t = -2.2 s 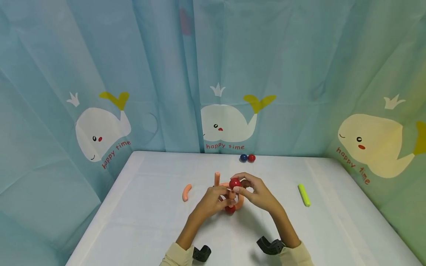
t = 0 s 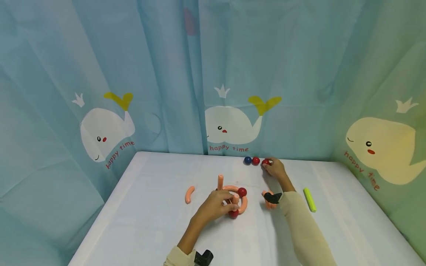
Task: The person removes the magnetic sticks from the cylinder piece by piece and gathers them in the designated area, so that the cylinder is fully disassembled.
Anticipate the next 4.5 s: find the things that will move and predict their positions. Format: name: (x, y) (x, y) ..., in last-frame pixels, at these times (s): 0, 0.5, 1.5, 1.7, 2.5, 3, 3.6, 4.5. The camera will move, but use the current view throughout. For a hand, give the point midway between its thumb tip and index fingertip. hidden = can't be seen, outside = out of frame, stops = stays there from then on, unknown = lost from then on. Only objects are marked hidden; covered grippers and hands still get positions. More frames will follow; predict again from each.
left hand: (246, 207) (245, 207) (244, 209) (244, 210) stops
right hand: (274, 162) (272, 161) (274, 164) (274, 165) (273, 160) (249, 189) (246, 202) (247, 205)

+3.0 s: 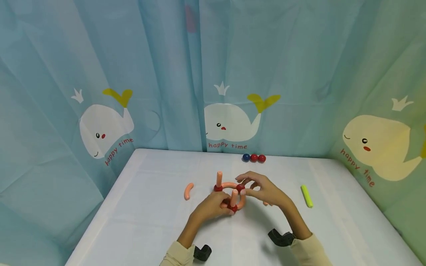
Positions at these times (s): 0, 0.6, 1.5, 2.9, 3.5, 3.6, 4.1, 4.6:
straight peach magnetic stick: (234, 198) (236, 199) (239, 197) (246, 192) (250, 189) (254, 187) (292, 182) (316, 191)
right hand: (248, 186) (245, 198) (246, 201) (250, 194) (258, 189) (261, 187) (300, 180) (326, 190)

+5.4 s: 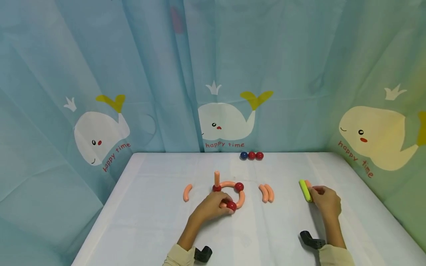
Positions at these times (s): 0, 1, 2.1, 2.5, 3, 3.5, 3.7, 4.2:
left hand: (241, 207) (241, 207) (243, 198) (225, 177) (224, 188) stops
right hand: (322, 189) (318, 188) (322, 174) (288, 169) (236, 173) (224, 174) (224, 174) (227, 176)

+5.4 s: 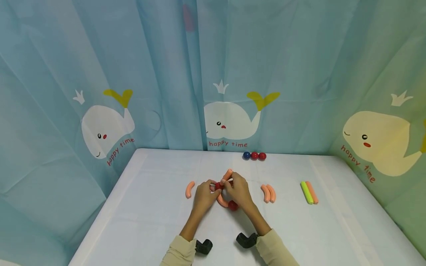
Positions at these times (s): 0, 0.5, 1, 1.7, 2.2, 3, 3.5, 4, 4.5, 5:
straight peach magnetic stick: (226, 177) (226, 178) (227, 177) (235, 174) (244, 174) (299, 171) (324, 185) (318, 190) stops
right hand: (232, 181) (233, 182) (233, 180) (240, 178) (250, 177) (307, 172) (335, 188) (330, 191) stops

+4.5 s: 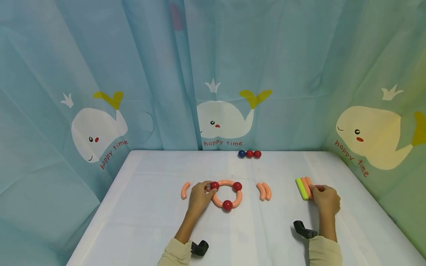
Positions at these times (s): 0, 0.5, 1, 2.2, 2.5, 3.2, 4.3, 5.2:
left hand: (222, 186) (222, 187) (222, 187) (226, 194) (229, 201) (232, 203) (231, 203) (226, 198)
right hand: (324, 187) (324, 188) (327, 187) (243, 192) (234, 204) (236, 203) (238, 203) (243, 184)

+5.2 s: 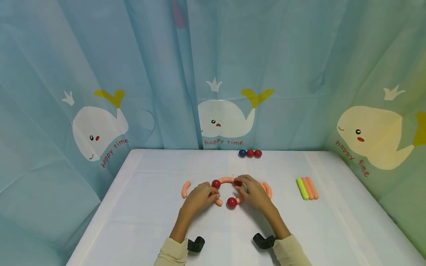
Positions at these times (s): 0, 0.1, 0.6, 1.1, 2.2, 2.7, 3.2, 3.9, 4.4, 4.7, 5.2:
curved peach magnetic stick: (216, 200) (217, 200) (213, 195) (214, 193) (215, 192) (216, 192) (215, 192) (197, 180) (176, 184) (177, 185) (180, 188)
ring of curved peach sticks and red balls: (230, 190) (230, 190) (230, 195) (230, 195) (230, 205) stops
left hand: (226, 197) (226, 197) (225, 193) (223, 192) (228, 192) (228, 192) (227, 193) (209, 180) (185, 184) stops
right hand: (243, 183) (244, 184) (246, 190) (241, 190) (242, 189) (235, 188) stops

